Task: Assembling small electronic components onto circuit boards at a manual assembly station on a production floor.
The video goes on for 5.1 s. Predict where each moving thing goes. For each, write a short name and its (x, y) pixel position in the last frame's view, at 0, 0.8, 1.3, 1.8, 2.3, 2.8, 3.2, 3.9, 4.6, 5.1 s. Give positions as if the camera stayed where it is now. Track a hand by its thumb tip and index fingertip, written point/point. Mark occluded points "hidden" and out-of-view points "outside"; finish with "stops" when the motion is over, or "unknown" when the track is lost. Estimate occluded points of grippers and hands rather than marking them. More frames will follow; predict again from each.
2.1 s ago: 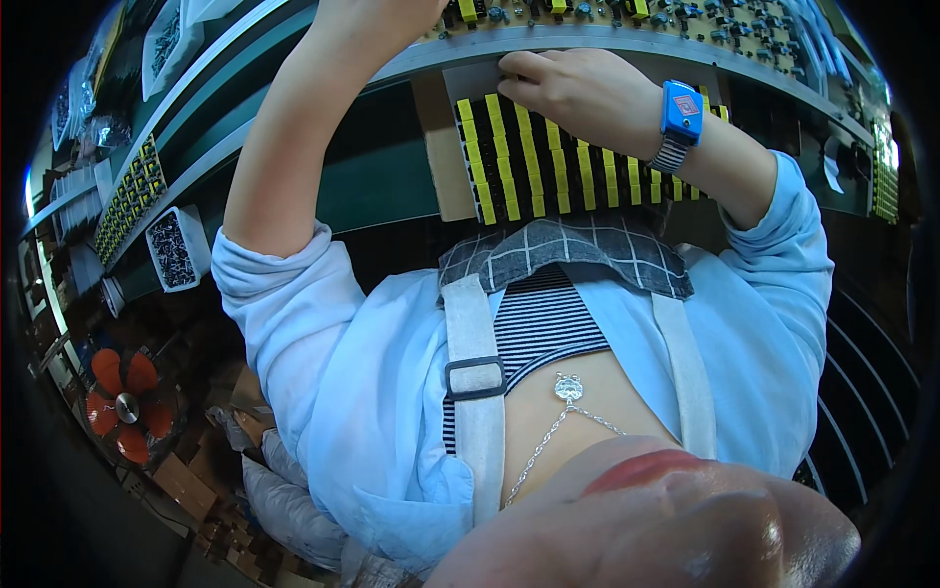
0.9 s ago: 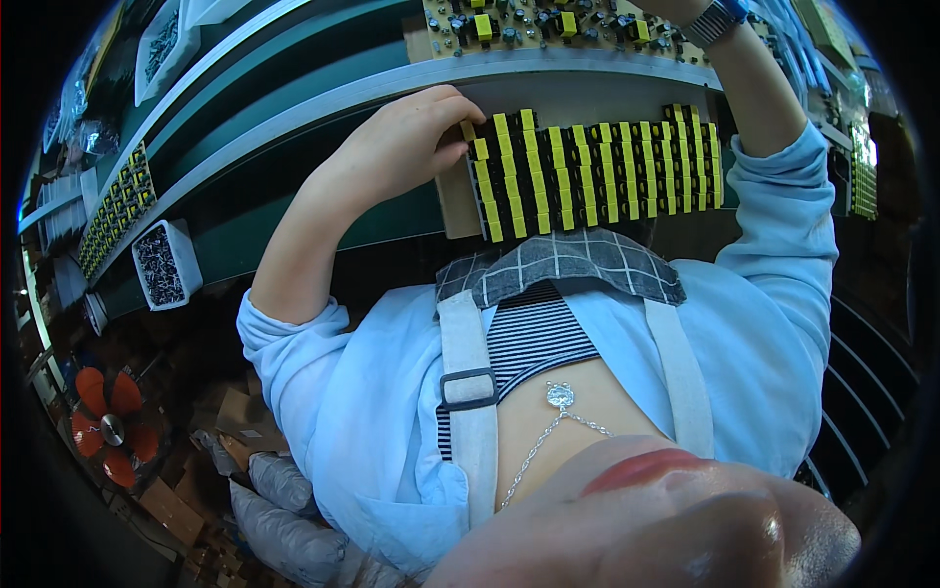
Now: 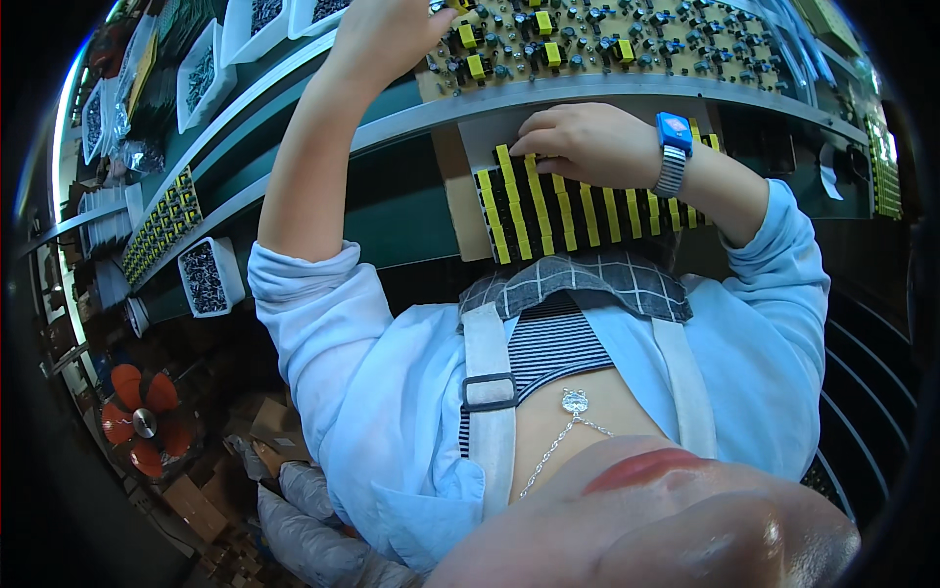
small yellow and black transformer: (454, 4) (447, 10) (450, 10) (440, 16) stops
small yellow and black transformer: (530, 159) (527, 151) (525, 145) (594, 68) outside outside (678, 2) (550, 2) stops
left hand: (457, 6)/outside (447, 6)/outside (443, 12)/outside (433, 29)/(472, 7) (454, 58)/(490, 29) (521, 103)/(553, 79) (552, 152)/(595, 132) outside (385, 239)/(398, 232) (494, 181)/(511, 156)

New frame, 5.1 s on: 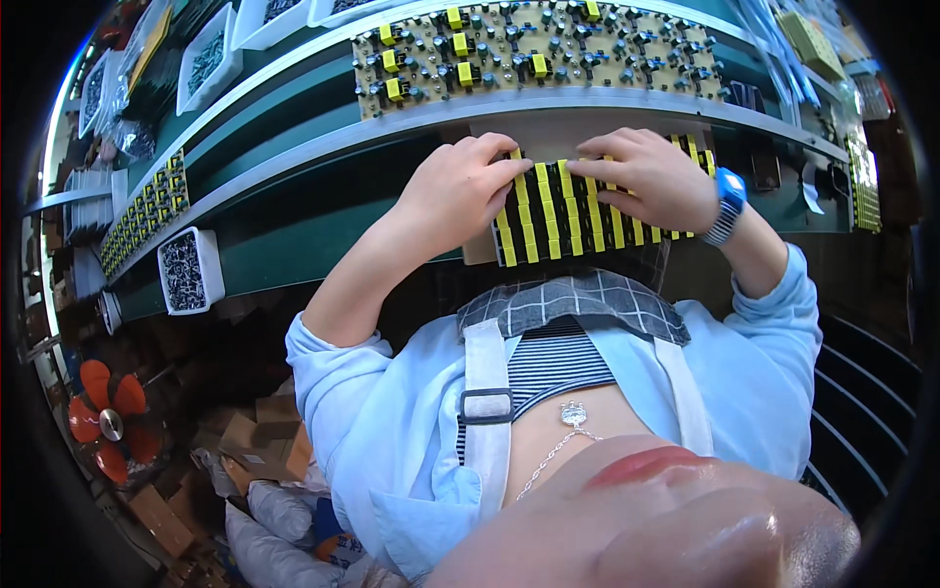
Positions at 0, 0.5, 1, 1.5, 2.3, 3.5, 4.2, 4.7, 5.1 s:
small yellow and black transformer: (564, 168) (589, 126) (603, 37) (608, 37) hidden hidden hidden hidden hidden
small yellow and black transformer: (515, 154) (503, 162) (516, 158) (532, 117) hidden hidden hidden hidden hidden
small yellow and black transformer: hidden hidden (611, 167) (611, 167) (611, 167) (632, 80) (613, 72) stops
small yellow and black transformer: hidden hidden (545, 173) (545, 173) (545, 173) (545, 173) (539, 176) (536, 177) (548, 140)
left hand: (500, 184)/(518, 161) (503, 174)/(512, 157) (506, 174)/(523, 148) (516, 135)/(542, 106) (528, 5)/outside (491, 27)/(495, 14) (536, 198)/(555, 173) (529, 186)/(540, 164) (532, 156)/(554, 130)
right hand: (615, 176)/(587, 149) (609, 143)/(597, 123) (614, 45)/(603, 20) (609, 50)/(603, 27) (607, 56)/(598, 41) (630, 107)/(621, 80) (614, 83)/(602, 49) (613, 82)/(604, 55) (615, 83)/(608, 61)

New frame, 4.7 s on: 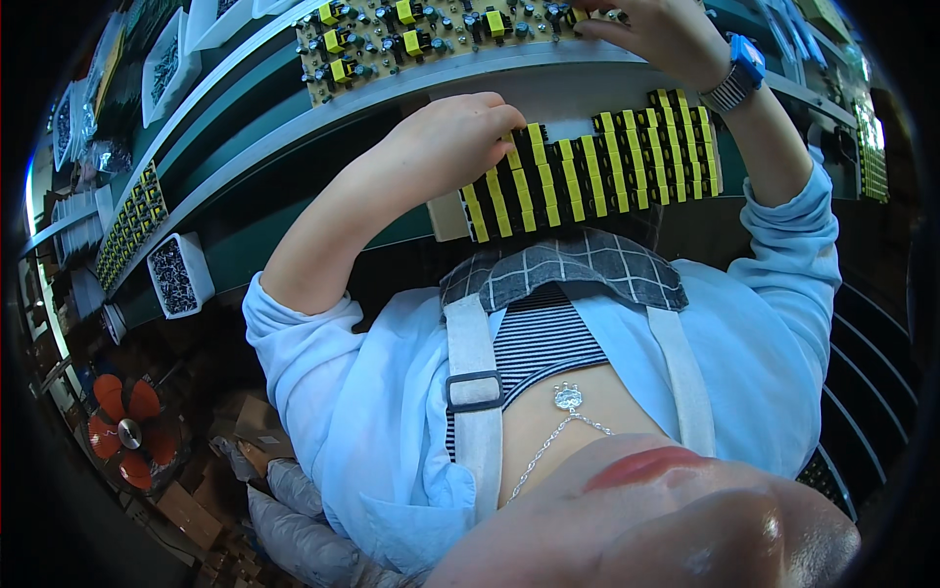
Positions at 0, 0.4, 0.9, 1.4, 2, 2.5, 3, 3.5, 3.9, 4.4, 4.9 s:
small yellow and black transformer: (508, 137) (514, 96) hidden hidden outside (452, 3) stops
small yellow and black transformer: (605, 119) (605, 119) (605, 119) (605, 119) (600, 120) (625, 68) hidden hidden hidden hidden hidden
small yellow and black transformer: hidden hidden hidden hidden hidden hidden (652, 102) (652, 102) (635, 105) (616, 109) hidden
small yellow and black transformer: hidden hidden hidden hidden hidden (615, 124) (615, 124) (615, 124) (615, 124) (615, 124) (570, 131)
left hand: (503, 146)/(513, 122) (499, 115)/(521, 85) (472, 1)/outside outside outside (433, 3)/outside (525, 167)/(543, 144) (505, 18)/outside (550, 12)/outside outside (556, 143)/(578, 119)
right hand: (585, 28)/(573, 0) (587, 29)/(577, 5) (576, 32)/(573, 13) (605, 126)/(582, 101) (602, 133)/(587, 115) (624, 91)/(613, 68) outside outside (633, 90)/(615, 64) (616, 121)/(601, 102) (662, 24)/(654, 2)

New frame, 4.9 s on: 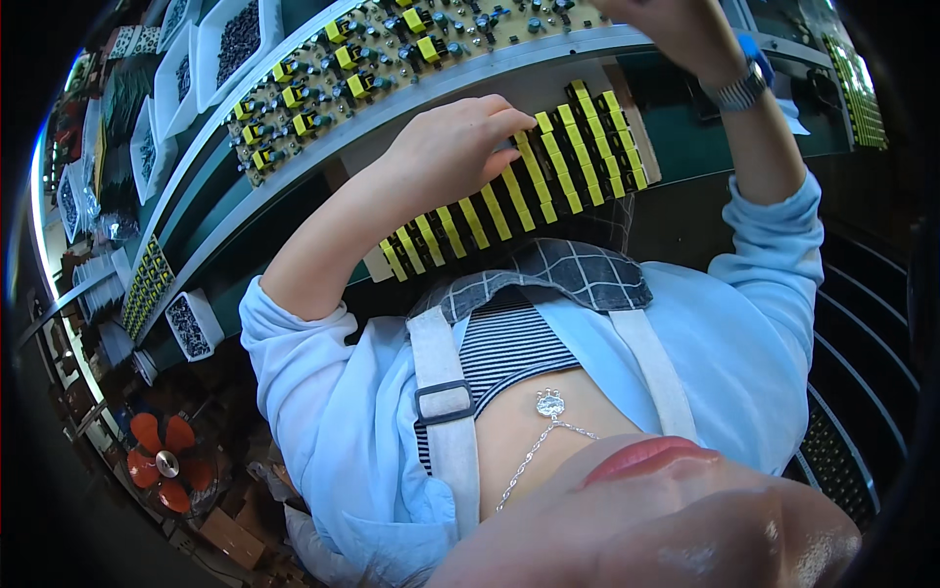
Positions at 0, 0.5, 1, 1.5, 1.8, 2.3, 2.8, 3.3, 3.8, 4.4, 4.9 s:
small yellow and black transformer: (520, 137) (525, 126) (521, 9) outside outside outside stops
small yellow and black transformer: (543, 121) (543, 121) (543, 121) (543, 121) (543, 121) (543, 121) (543, 121) (549, 125) (533, 34) (522, 16) (518, 17)
small yellow and black transformer: (609, 98) (609, 98) (609, 98) (609, 98) (609, 98) (609, 98) (609, 98) (609, 98) (620, 106) (633, 72) (596, 11)
left hand: (513, 150)/(532, 121) (521, 140)/(529, 115) (520, 31)/(528, 2) outside outside (500, 5)/outside (504, 109)/(517, 90) (536, 137)/(552, 110) (528, 67)/(537, 39) (510, 27)/(511, 0) (477, 43)/(487, 20)
right hand: (585, 2)/outside outside outside (604, 109)/(580, 89) (593, 106)/(570, 92) (596, 99)/(569, 86) outside outside (629, 116)/(606, 96) (646, 90)/(622, 65) (609, 21)/outside

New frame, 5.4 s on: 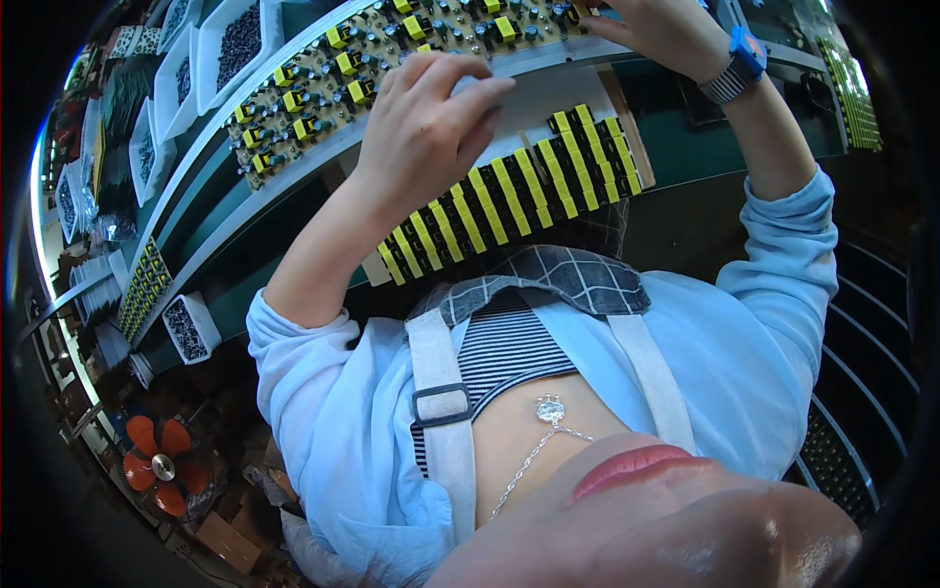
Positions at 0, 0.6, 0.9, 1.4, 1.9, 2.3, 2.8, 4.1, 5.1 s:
populated circuit board panel: (370, 62) (370, 62) (370, 62) (427, 23) (396, 34) (297, 94) (248, 141) (262, 139) (262, 139)
cardboard tray of yellow transformers: (496, 184) (496, 184) (496, 184) (496, 184) (496, 184) (496, 184) (496, 184) (511, 148) (322, 228)
left hand: (487, 107)/(504, 82) (444, 191)/(448, 164) (421, 204)/(418, 184) (392, 218)/(383, 204) (371, 223)/(363, 210) (357, 235)/(349, 226) (344, 244)/(336, 233) (452, 234)/(392, 179) (270, 237)/(223, 235)
right hand: (585, 23)/(576, 0) (637, 33)/(617, 12) (654, 22)/outside (684, 15)/outside (661, 12)/outside (526, 24)/(492, 19) (394, 79)/(372, 74) (671, 122)/(658, 103) (480, 166)/(463, 155)

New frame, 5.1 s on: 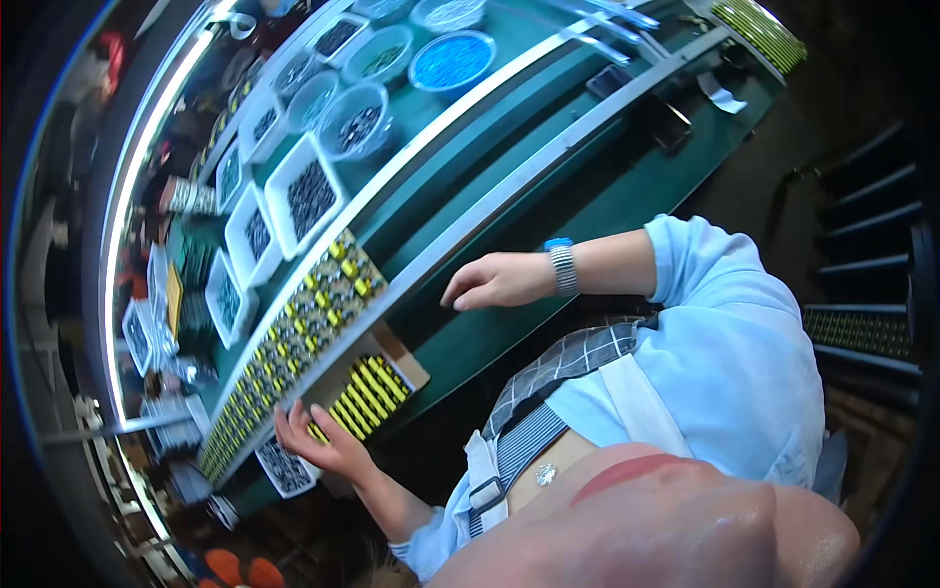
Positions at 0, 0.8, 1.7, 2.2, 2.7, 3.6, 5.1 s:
bare tan circuit board panel: hidden outside outside (442, 172) (405, 192) (422, 191) (407, 185)
bare tan circuit board panel: hidden outside outside (456, 166) (432, 174) (331, 193) (542, 106)
left hand: (317, 403)/(281, 404) outside (549, 32)/outside (445, 256)/(379, 172) (418, 283)/(319, 200) (364, 235)/(271, 192) (535, 175)/(477, 83)
right hand: (457, 307)/(448, 301) (667, 200)/(654, 186) (686, 82)/(645, 83) (507, 84)/(491, 113) (497, 95)/(484, 118) (484, 117)/(480, 129) outside

